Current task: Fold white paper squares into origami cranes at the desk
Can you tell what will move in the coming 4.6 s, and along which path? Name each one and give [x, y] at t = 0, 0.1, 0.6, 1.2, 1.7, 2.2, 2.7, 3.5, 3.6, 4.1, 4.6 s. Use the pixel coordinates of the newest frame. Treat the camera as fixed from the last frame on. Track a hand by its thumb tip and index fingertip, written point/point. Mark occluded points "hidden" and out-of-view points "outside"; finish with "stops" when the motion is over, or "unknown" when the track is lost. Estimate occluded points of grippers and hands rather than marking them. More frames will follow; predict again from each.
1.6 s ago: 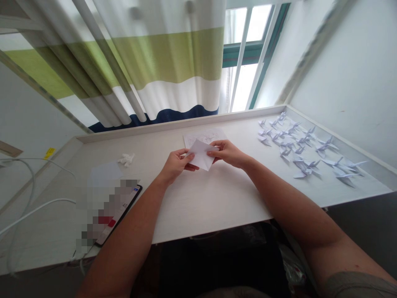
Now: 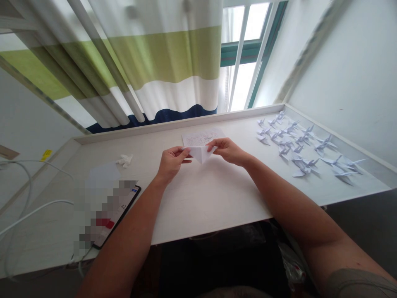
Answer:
white origami paper square: [200, 153] [202, 155] [208, 163] [207, 162] [209, 164] [208, 168] [203, 160] [202, 162] [202, 163] [203, 162] [202, 165]
left hand: [194, 148]/[191, 151] [196, 150]/[192, 151] [203, 156]/[200, 157] [199, 153]/[199, 156] [200, 155]/[199, 158] [204, 158]/[201, 160] [197, 153]/[194, 155] [200, 157]/[197, 156] [200, 157]/[197, 158] [202, 158]/[200, 156] [203, 158]/[200, 159]
right hand: [212, 153]/[209, 152] [214, 155]/[209, 153] [202, 156]/[203, 159] [203, 156]/[203, 158] [202, 157]/[202, 159] [199, 159]/[200, 163] [204, 153]/[204, 157] [203, 151]/[208, 159] [203, 151]/[209, 159] [202, 152]/[204, 158] [202, 157]/[201, 159]

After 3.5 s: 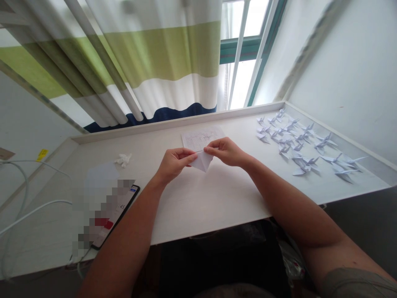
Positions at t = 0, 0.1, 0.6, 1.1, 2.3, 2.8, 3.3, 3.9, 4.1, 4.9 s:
white origami paper square: [202, 161] [202, 162] [202, 160] [201, 164] [203, 161] [202, 160] [201, 160] [200, 148] [198, 146] [209, 162]
left hand: [199, 156]/[197, 155] [199, 156]/[196, 157] [201, 156]/[199, 155] [202, 157]/[200, 158] [204, 159]/[198, 162] [208, 167]/[205, 168] [208, 165]/[204, 168] [199, 150]/[196, 149] [204, 152]/[202, 157] [210, 172]/[204, 177]
right hand: [202, 150]/[207, 158] [202, 150]/[208, 158] [201, 151]/[203, 157] [201, 156]/[201, 158] [204, 147]/[211, 155] [204, 144]/[210, 153] [202, 149]/[205, 152] [209, 137]/[213, 139] [209, 136]/[214, 140] [202, 151]/[210, 158]

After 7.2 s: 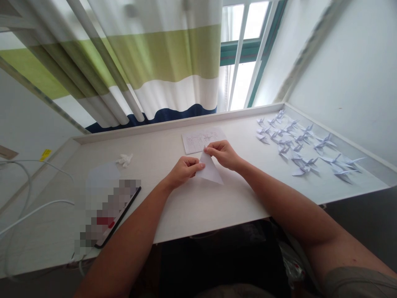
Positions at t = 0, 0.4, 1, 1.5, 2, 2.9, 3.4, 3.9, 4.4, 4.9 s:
white origami paper square: [209, 169] [205, 166] [209, 174] [199, 162] [186, 158] [193, 146] [194, 146] [197, 145] [200, 150] [198, 149]
left hand: [208, 165]/[192, 173] [207, 157]/[206, 165] [212, 168]/[208, 173] [200, 151]/[197, 158] [185, 143]/[184, 150] [191, 145]/[190, 149] [196, 148]/[188, 158] [198, 154]/[194, 161] [195, 154]/[190, 151] [189, 151]/[191, 148]
right hand: [203, 149]/[210, 159] [201, 147]/[207, 159] [206, 143]/[211, 155] [197, 156]/[208, 165] [193, 164]/[206, 172] [199, 153]/[202, 152] [199, 159]/[194, 146] [203, 145]/[201, 153] [203, 148]/[202, 148] [206, 146]/[203, 144]

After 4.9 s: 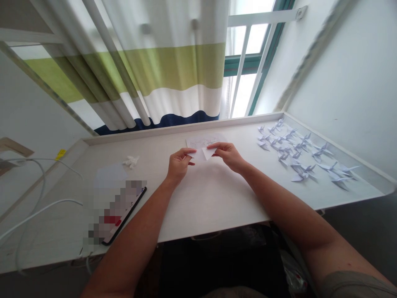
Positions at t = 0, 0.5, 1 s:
left hand: [194, 155]/[196, 152] [192, 155]/[196, 144] [203, 155]/[198, 148]

